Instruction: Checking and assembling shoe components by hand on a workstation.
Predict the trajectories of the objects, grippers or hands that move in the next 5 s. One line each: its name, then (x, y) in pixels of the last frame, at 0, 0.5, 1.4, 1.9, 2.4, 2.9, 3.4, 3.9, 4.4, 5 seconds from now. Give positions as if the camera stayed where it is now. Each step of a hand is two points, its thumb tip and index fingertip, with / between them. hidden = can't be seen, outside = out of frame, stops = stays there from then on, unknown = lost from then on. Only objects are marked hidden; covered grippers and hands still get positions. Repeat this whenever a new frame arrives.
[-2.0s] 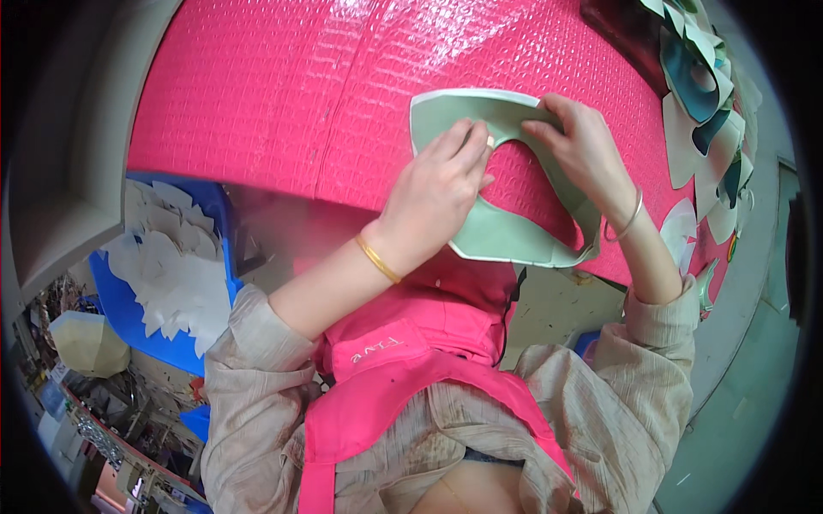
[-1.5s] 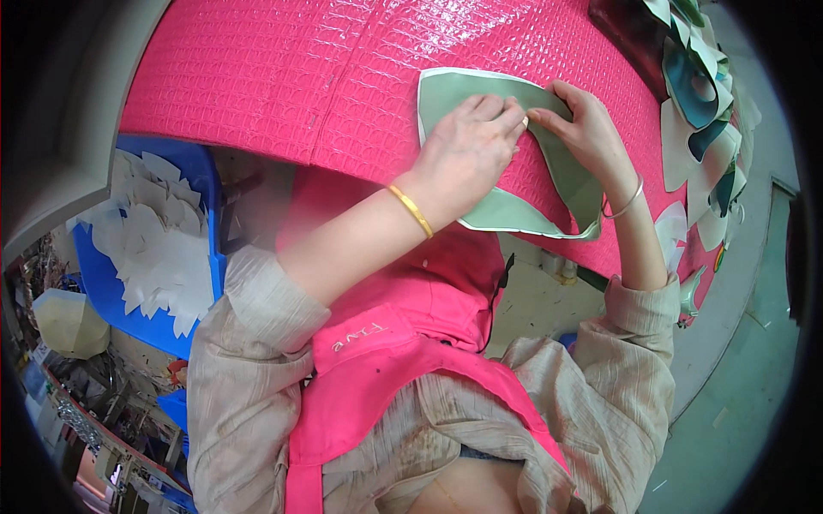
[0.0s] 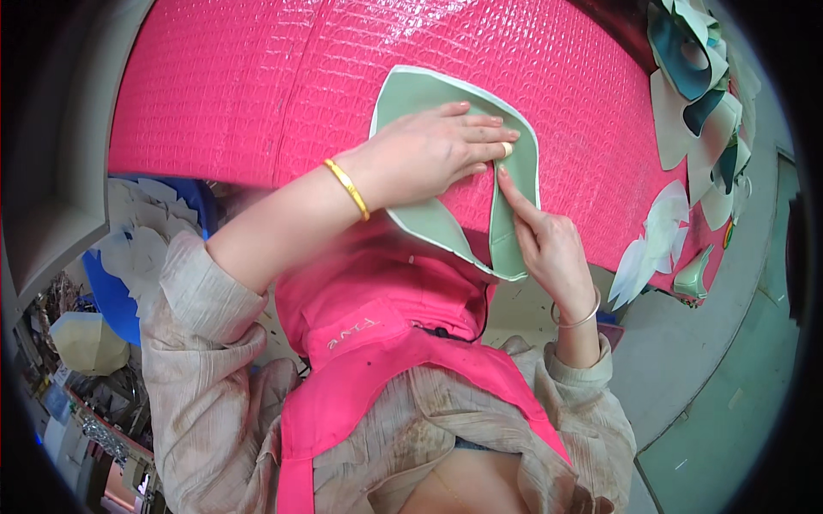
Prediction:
mint green shoe upper: (463, 161) (458, 156) (451, 88) (431, 124) (425, 128) (428, 114) (430, 115) (425, 91) (418, 51) (394, 33)
left hand: (479, 170)/(506, 148) (453, 162)/(477, 128) (358, 173)/(372, 144) (396, 185)/(394, 159) (396, 177)/(383, 137) (349, 188)/(362, 173) (339, 192)/(362, 177) (417, 167)/(434, 148) (361, 41)/(386, 28) (328, 2)/(352, 7)
right hand: (521, 225)/(502, 179) (493, 221)/(497, 159) (468, 172)/(450, 140) (434, 165)/(428, 160) (427, 162)/(418, 141) (461, 189)/(433, 149) (442, 208)/(421, 156) (497, 86)/(474, 51) (455, 97)/(462, 51) (361, 73)/(401, 107)

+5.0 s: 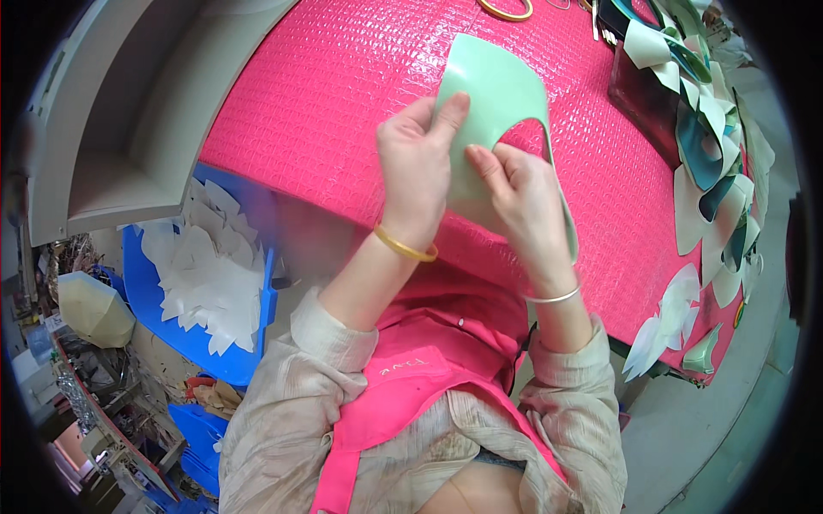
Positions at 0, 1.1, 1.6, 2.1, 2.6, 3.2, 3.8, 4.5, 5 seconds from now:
mint green shoe upper: (499, 128) (585, 191) (556, 214) (525, 180) (524, 178) (525, 172) (737, 362) (704, 350) (704, 350)
left hand: (460, 92)/(472, 99) (565, 233)/(555, 237) (503, 303)/(511, 277) (503, 255)/(523, 229) (532, 257)/(555, 226) (550, 254)/(574, 227) (426, 247)/(455, 239) (548, 159)/(575, 148) (636, 58)/(638, 46)
right hand: (470, 154)/(490, 186) (626, 172)/(610, 164) (635, 219)/(585, 192) (575, 266)/(576, 231) (581, 266)/(589, 234) (584, 262)/(588, 244) (717, 335)/(716, 342) (735, 232)/(735, 227) (639, 70)/(655, 75)

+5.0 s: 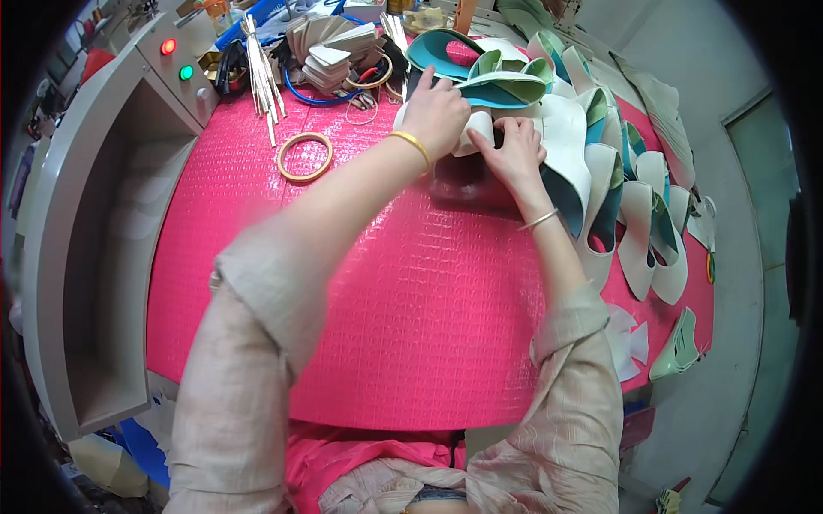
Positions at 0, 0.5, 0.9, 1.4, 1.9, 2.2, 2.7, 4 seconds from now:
white shoe upper with teal lining: (478, 96) (294, 14) (287, 265) (262, 349) (266, 374) (278, 370) (285, 366) (302, 360)
left hand: (458, 127)/(455, 112) (326, 0)/outside (228, 277)/(247, 259) (272, 397)/(296, 382) (327, 411)/(337, 400) (326, 412)/(331, 407) (318, 400)/(316, 399) (349, 418)/(347, 389)
right hand: (471, 135)/(497, 123) (515, 152)/(527, 142) (407, 405)/(379, 346) (374, 398)/(351, 393) (371, 404)/(349, 395) (367, 415)/(364, 407) (357, 418)/(360, 409) (361, 418)/(363, 404)

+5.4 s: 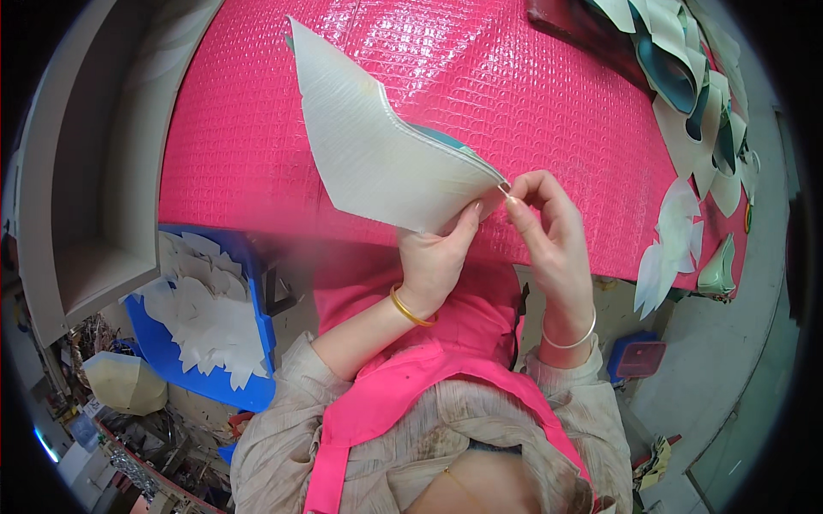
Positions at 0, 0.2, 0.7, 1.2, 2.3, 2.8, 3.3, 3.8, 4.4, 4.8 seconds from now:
white shoe upper with teal lining: (386, 154) (396, 151) (404, 169) (469, 224) (470, 139) stops
left hand: (478, 205)/(473, 185) (478, 207)/(473, 184) (419, 202)/(430, 165) (407, 208)/(426, 169) (644, 233)/(650, 218) (639, 226)/(647, 218) (635, 229)/(646, 216) (638, 233)/(650, 216) (646, 226)/(654, 207) (648, 252)/(656, 211)
right hand: (510, 202)/(513, 198) (517, 200)/(522, 195) (506, 229)/(513, 212) (552, 206)/(511, 172) (663, 194)/(665, 190) (663, 194)/(667, 189) (667, 200)/(668, 192) (702, 218)/(705, 215) (667, 199)/(670, 197) (680, 232)/(682, 232)

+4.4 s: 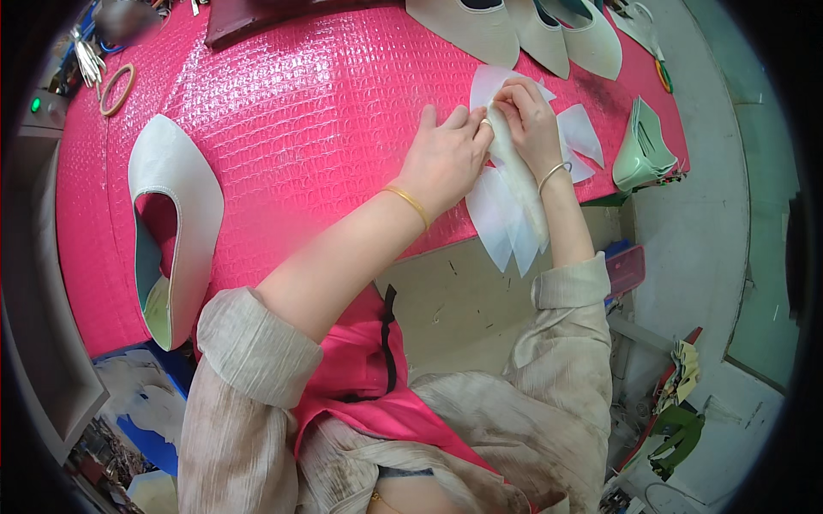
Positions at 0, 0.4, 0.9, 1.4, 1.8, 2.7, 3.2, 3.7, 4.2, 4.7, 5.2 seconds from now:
white shoe upper with teal lining: (176, 221) (176, 221) (176, 221) (176, 221) (176, 221) (186, 294) (194, 289) (194, 282) (195, 289) (134, 221) (134, 221)
thin white toe reinforcement piece: (517, 173) (522, 152) (598, 174) (516, 191) (158, 225) (145, 245) (148, 239) (144, 237) (133, 259) (82, 212) (82, 212)
left hand: (480, 155)/(479, 127) (501, 184)/(485, 130) (510, 188)/(508, 134) (508, 136)/(505, 163) (132, 150)/(157, 162) (152, 261)/(162, 276) (156, 256)/(158, 271) (176, 269)/(170, 237) (133, 304)/(119, 270) (55, 248)/(52, 240) (47, 231)/(49, 234)
right hand: (503, 105)/(504, 99) (543, 135)/(545, 132) (649, 162)/(647, 156) (506, 200)/(510, 179) (227, 189)/(224, 169) (179, 216)/(197, 225) (181, 205)/(199, 217) (211, 232)/(227, 207) (196, 249)/(171, 237) (138, 155)/(124, 147) (121, 107)/(125, 107)

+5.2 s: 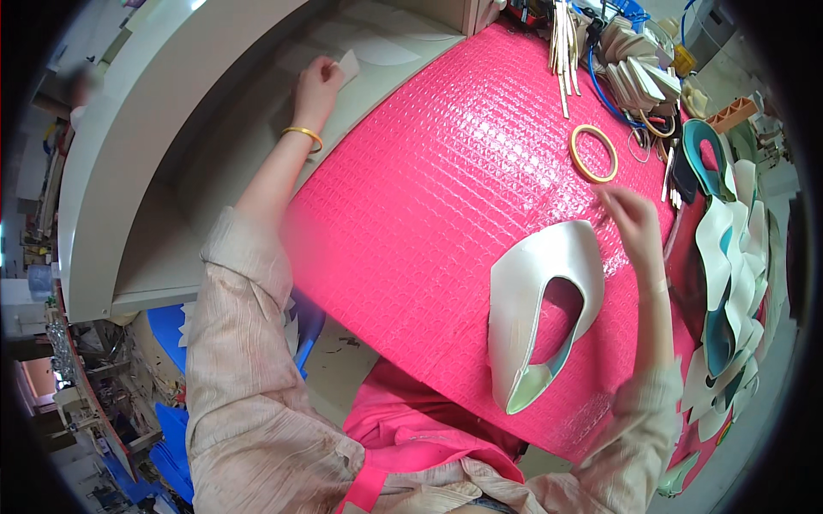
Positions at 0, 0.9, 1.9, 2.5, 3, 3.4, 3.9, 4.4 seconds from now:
white shoe upper with teal lining: (543, 306) (543, 306) (634, 329) (638, 323) (602, 345) (610, 316) (595, 266) (583, 277)
thin white toe reinforcement piece: (559, 251) (559, 251) (650, 286) (647, 283) (634, 247) (625, 225) (614, 202) (612, 226)
cream side reinforcement strip: (346, 67) (335, 156) (664, 419) (675, 423) (678, 376) (690, 352) (622, 408) (600, 362)
left hand: (352, 71)/(345, 72) (310, 104)/(328, 104) (655, 410)/(636, 412) (663, 423)/(636, 429) (737, 307)/(720, 331) (761, 341)/(740, 358) (573, 364)/(577, 347) (550, 394)/(553, 378)
right hand: (604, 196)/(595, 190) (451, 223)/(452, 103) (656, 435)/(689, 408) (662, 430)/(702, 402) (642, 407)/(704, 384) (623, 353)/(658, 338) (629, 410)/(650, 396) (630, 334)/(636, 320)

